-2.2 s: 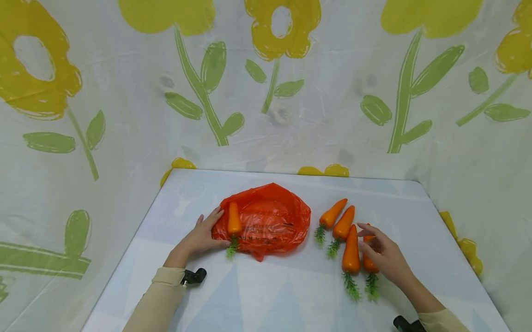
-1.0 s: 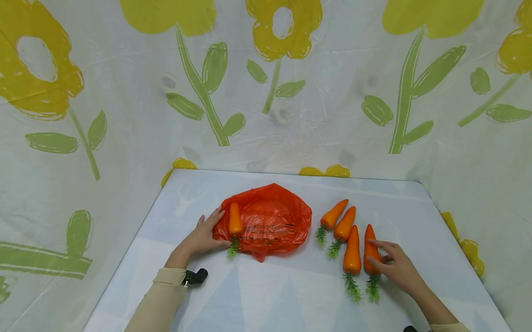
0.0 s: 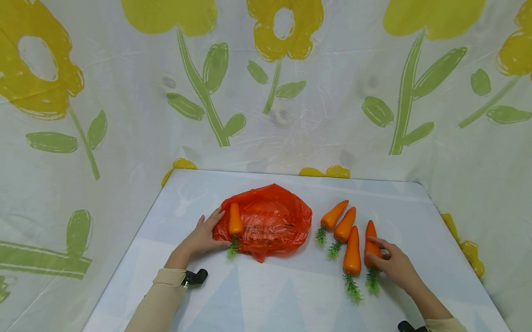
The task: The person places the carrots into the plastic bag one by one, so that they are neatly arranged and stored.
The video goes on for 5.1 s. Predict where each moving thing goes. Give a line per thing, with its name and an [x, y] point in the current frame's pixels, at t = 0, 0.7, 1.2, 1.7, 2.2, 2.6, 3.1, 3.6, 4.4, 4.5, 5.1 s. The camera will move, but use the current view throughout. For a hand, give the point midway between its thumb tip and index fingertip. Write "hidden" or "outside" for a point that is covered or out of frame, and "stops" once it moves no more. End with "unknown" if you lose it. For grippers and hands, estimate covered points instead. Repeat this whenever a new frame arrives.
orange toy carrot: [372, 249] [373, 248] [373, 246] [372, 241] [369, 238] [363, 236] [356, 233] [349, 232] [335, 227] [334, 226] [327, 223]
right hand: [366, 247] [367, 247] [369, 244] [367, 240] [364, 237] [359, 236] [351, 234] [344, 230] [332, 227] [330, 227] [322, 225]

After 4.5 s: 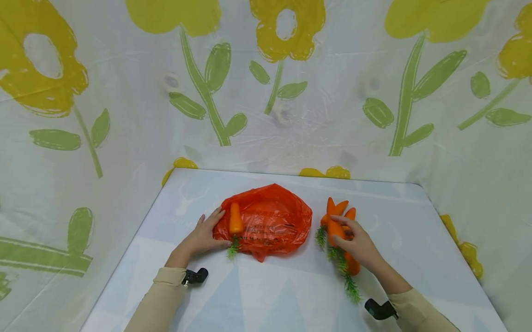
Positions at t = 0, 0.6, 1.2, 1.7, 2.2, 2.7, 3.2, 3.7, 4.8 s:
orange toy carrot: [334, 226] [328, 223] [321, 221] [314, 220] [307, 219] [300, 218] [291, 217] [283, 217] [264, 218]
right hand: [330, 227] [322, 225] [316, 224] [309, 225] [302, 224] [295, 224] [286, 224] [278, 223] [258, 223]

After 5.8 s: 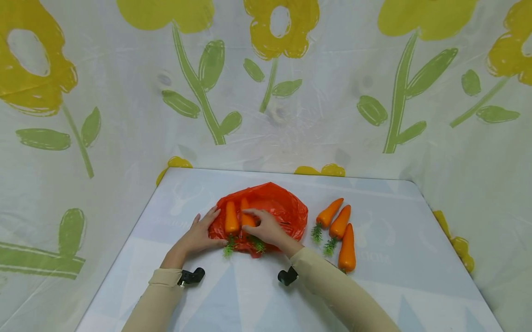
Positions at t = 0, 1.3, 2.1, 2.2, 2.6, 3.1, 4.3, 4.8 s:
right hand: [240, 221] [238, 221] [244, 223] [244, 224] [247, 225] [255, 226] [273, 226] [281, 226]

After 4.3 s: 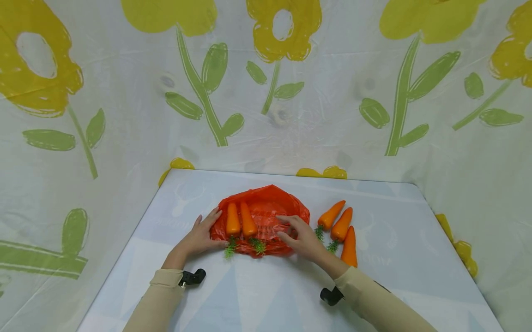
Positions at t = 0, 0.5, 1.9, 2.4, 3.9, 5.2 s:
right hand: [275, 227] [282, 228] [309, 229] [320, 231] [348, 240] [346, 250]

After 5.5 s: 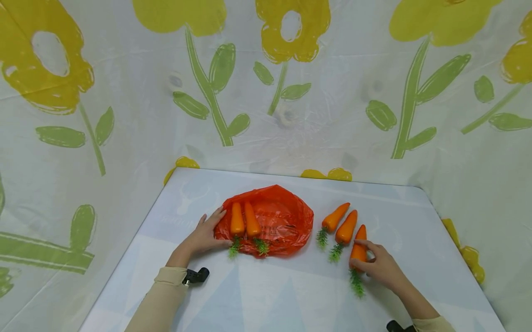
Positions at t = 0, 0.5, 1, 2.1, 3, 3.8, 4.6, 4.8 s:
orange toy carrot: [359, 252] [360, 250] [360, 249] [356, 242] [343, 236] [331, 231] [321, 227] [318, 225]
right hand: [352, 252] [353, 251] [353, 249] [349, 243] [338, 238] [326, 236] [315, 232] [312, 230]

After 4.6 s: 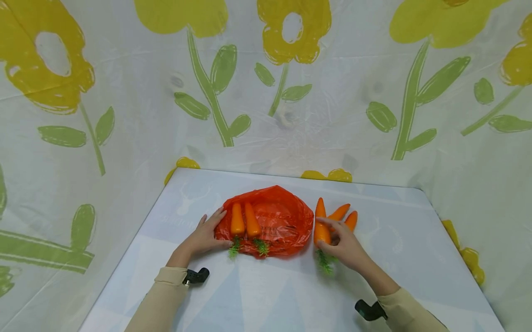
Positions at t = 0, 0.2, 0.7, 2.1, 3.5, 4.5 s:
orange toy carrot: [322, 227] [319, 225] [312, 222] [289, 219] [272, 220] [267, 222]
right hand: [315, 232] [312, 231] [305, 230] [283, 224] [266, 223] [260, 226]

